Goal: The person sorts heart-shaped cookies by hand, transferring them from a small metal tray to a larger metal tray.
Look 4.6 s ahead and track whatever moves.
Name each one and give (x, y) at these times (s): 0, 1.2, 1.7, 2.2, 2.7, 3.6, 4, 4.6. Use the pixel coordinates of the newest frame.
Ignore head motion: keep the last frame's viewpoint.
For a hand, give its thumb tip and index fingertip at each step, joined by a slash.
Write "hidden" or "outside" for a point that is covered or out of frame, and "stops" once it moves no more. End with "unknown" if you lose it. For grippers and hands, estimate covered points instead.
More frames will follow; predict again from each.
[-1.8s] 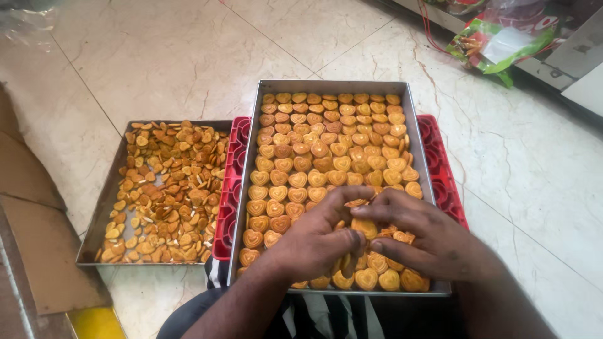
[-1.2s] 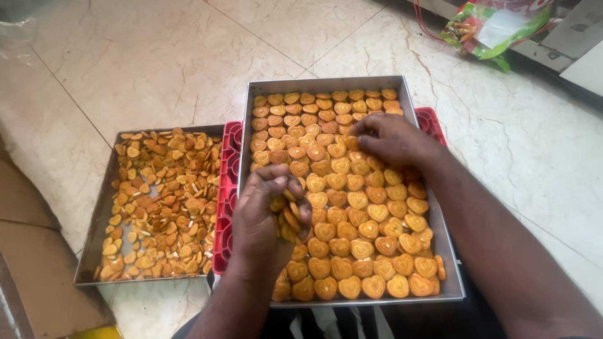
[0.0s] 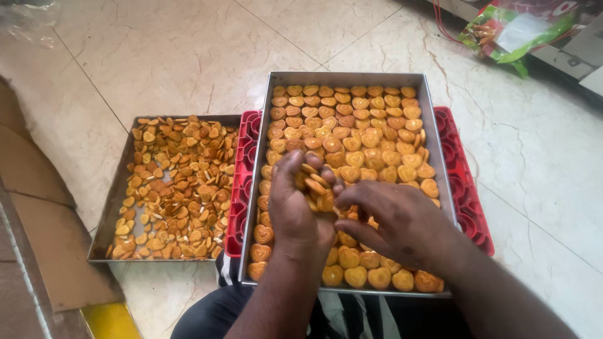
handful of heart-shaped cookies: (317, 188) (323, 194) (281, 183) (288, 186) (318, 194) (322, 193) (321, 192) (326, 197)
heart-shaped cookie: hidden hidden (372, 267) (380, 171) (388, 141) (388, 145) (384, 148) (384, 148)
heart-shaped cookie: hidden hidden hidden hidden hidden hidden (333, 206) (402, 143)
left hand: (294, 156)/(303, 159) (296, 150)/(313, 160) (243, 146)/(273, 157) (251, 148)/(278, 157) (300, 156)/(311, 162) (288, 158)/(314, 166) (283, 157)/(311, 164) (312, 156)/(327, 169)
right hand: (340, 234)/(342, 208) (366, 180)/(371, 164) (375, 283)/(353, 251) (386, 171)/(379, 164) (396, 139)/(392, 132) (392, 145)/(391, 138) (348, 226)/(343, 207) (417, 160)/(411, 144)

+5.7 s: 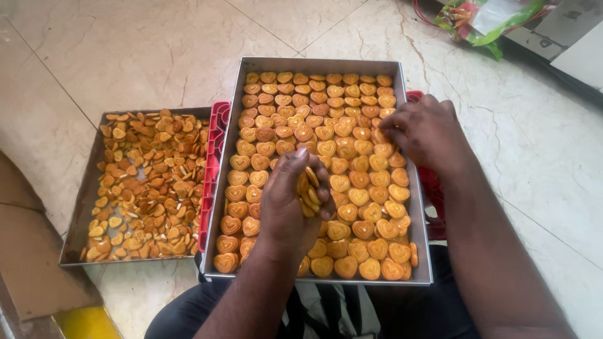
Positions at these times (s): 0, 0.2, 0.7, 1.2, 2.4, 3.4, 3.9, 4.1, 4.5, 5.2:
large metal tray with rows of cookies: (319, 166) (319, 166) (319, 166) (321, 168) (309, 142) (320, 153) (324, 144) stops
handful of heart-shaped cookies: (309, 191) (309, 192) (295, 183) (226, 175) (322, 208) (219, 163) (247, 178) (261, 186) (213, 195) (223, 198)
heart-shaped cookie: hidden hidden hidden hidden hidden hidden hidden (285, 189) (278, 235) (275, 215)
left hand: (298, 151)/(309, 162) (298, 152)/(310, 163) (278, 148)/(292, 152) (248, 150)/(241, 154) (336, 208)/(330, 200) (221, 154)/(206, 151) (259, 170)/(260, 163) (274, 183)/(270, 174) (196, 162)/(196, 164) (208, 163)/(211, 166)
right hand: (384, 136)/(383, 129) (381, 142)/(378, 134) (397, 124)/(398, 121) (413, 142)/(405, 125) (396, 209)/(415, 202) (356, 264)/(386, 240) (289, 206)/(296, 180) (279, 198)/(284, 181) (273, 245)/(273, 229) (286, 221)/(268, 199)

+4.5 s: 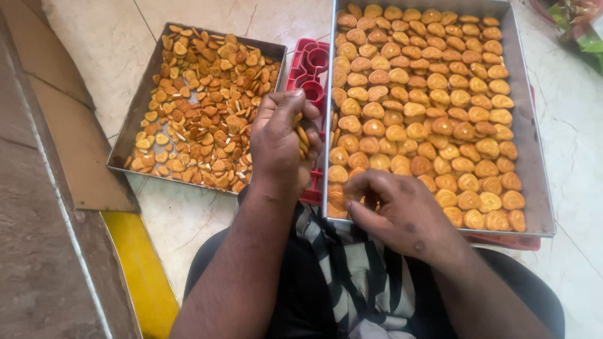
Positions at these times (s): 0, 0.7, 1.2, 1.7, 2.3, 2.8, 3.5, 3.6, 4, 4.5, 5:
handful of heart-shaped cookies: (302, 137) (312, 142) (307, 138) (307, 137) (307, 134) (356, 150) (337, 144) (327, 135) (319, 130) (333, 156) (343, 154)
heart-shaped cookie: (358, 196) (363, 175) (361, 196) hidden hidden hidden hidden hidden hidden hidden hidden
heart-shaped cookie: hidden hidden hidden hidden hidden (377, 168) (368, 177) (379, 168) (371, 198) (361, 206) (362, 205)
left hand: (297, 94)/(293, 97) (310, 99)/(308, 103) (299, 99)/(297, 102) (298, 98)/(297, 102) (294, 95)/(308, 103) (372, 135)/(364, 129) (359, 124)/(346, 124) (349, 118)/(338, 119) (335, 108)/(327, 111) (327, 106)/(333, 114) (329, 107)/(353, 119)
right hand: (351, 205)/(352, 189) (372, 184)/(361, 156) (349, 198)/(354, 190) (348, 203)/(347, 200) (345, 209)/(341, 204) (366, 181)/(374, 140) (369, 188)/(372, 169) (382, 186)/(382, 165) (378, 198)/(380, 184) (369, 206)/(368, 196) (371, 196)/(372, 185)

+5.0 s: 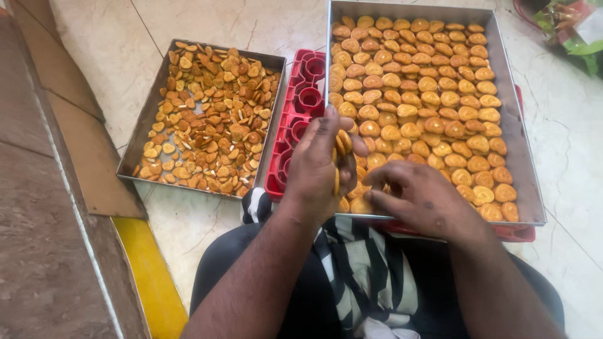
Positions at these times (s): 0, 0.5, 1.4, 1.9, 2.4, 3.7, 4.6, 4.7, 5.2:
handful of heart-shaped cookies: (340, 155) (379, 168) hidden hidden hidden hidden hidden (358, 172) (374, 171)
heart-shaped cookie: hidden (396, 171) (430, 173) (406, 197) (404, 198) hidden hidden hidden hidden
heart-shaped cookie: hidden hidden hidden hidden hidden (409, 160) (417, 203) (416, 203) hidden
left hand: (325, 112)/(348, 123) (390, 145)/(389, 159) (386, 139)/(384, 139) (352, 126)/(349, 133) (347, 126)/(348, 135) (400, 159)/(390, 168) (376, 144)/(370, 160) (358, 131)/(364, 148) (363, 138)/(374, 143)
right hand: (369, 196)/(370, 186) (392, 182)/(392, 164) (424, 182)/(423, 169) (398, 208)/(391, 194) (394, 208)/(386, 196) (421, 166)/(415, 154) (415, 210)/(414, 198) (415, 211)/(413, 199) (401, 192)/(403, 169)

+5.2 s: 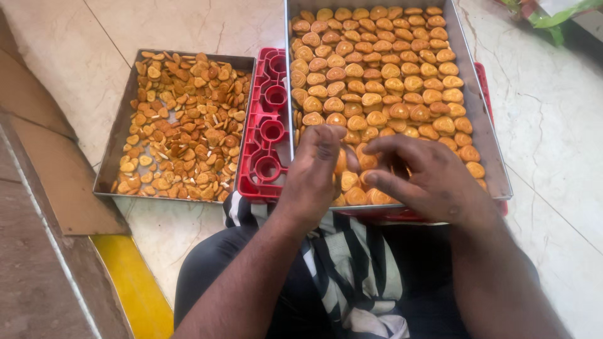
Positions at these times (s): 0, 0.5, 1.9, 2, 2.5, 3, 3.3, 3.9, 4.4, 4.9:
handful of heart-shaped cookies: (339, 162) (361, 161) hidden hidden hidden hidden hidden hidden hidden hidden
heart-shaped cookie: hidden (376, 158) (390, 170) hidden hidden hidden hidden hidden hidden hidden
heart-shaped cookie: hidden hidden (331, 159) (341, 164) (406, 178) (426, 194) (426, 196) hidden hidden hidden
left hand: (321, 131)/(339, 134) (354, 155)/(368, 148) (297, 123)/(326, 126) (305, 126)/(339, 124) (315, 131)/(340, 126) (321, 133)/(342, 128) (323, 128)/(343, 127) (189, 157)/(170, 159) (214, 179)/(188, 161) (237, 141)/(225, 113)
right hand: (368, 180)/(370, 158) (387, 172)/(392, 162) (392, 177)/(391, 165) (367, 175)/(365, 158) (406, 174)/(410, 163) (437, 191)/(430, 181) (432, 193)/(423, 180) (445, 184)/(454, 186) (428, 181)/(442, 194) (440, 191)/(450, 202)

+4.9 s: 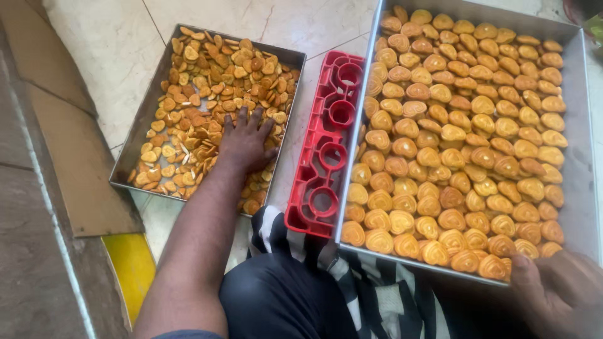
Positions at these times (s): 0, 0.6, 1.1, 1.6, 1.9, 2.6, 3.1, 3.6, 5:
large metal tray with rows of cookies: (464, 137) (478, 148) (467, 138) (466, 137) (474, 136) (497, 162) stops
handful of heart-shaped cookies: hidden (260, 77) (235, 86) (202, 117) (207, 112) (530, 247) (519, 242) (498, 241) (505, 236)
heart-shaped cookie: hidden hidden hidden hidden hidden hidden (519, 260) (543, 255) (550, 293)
left hand: (277, 150)/(268, 118) (296, 84)/(282, 54) (243, 93)/(231, 83) (180, 97)/(191, 100) (180, 71)/(180, 78) (542, 196)/(525, 182) (529, 190)/(507, 188) (518, 185)/(492, 183) (520, 185)/(506, 182)
right hand: (514, 261)/(524, 276) (508, 259)/(518, 272) (511, 257)/(522, 272) (502, 240)/(519, 256) (512, 248)/(525, 257) (508, 273)/(517, 254) (512, 270)/(514, 246) (563, 269)/(546, 237) (556, 288)/(547, 263)

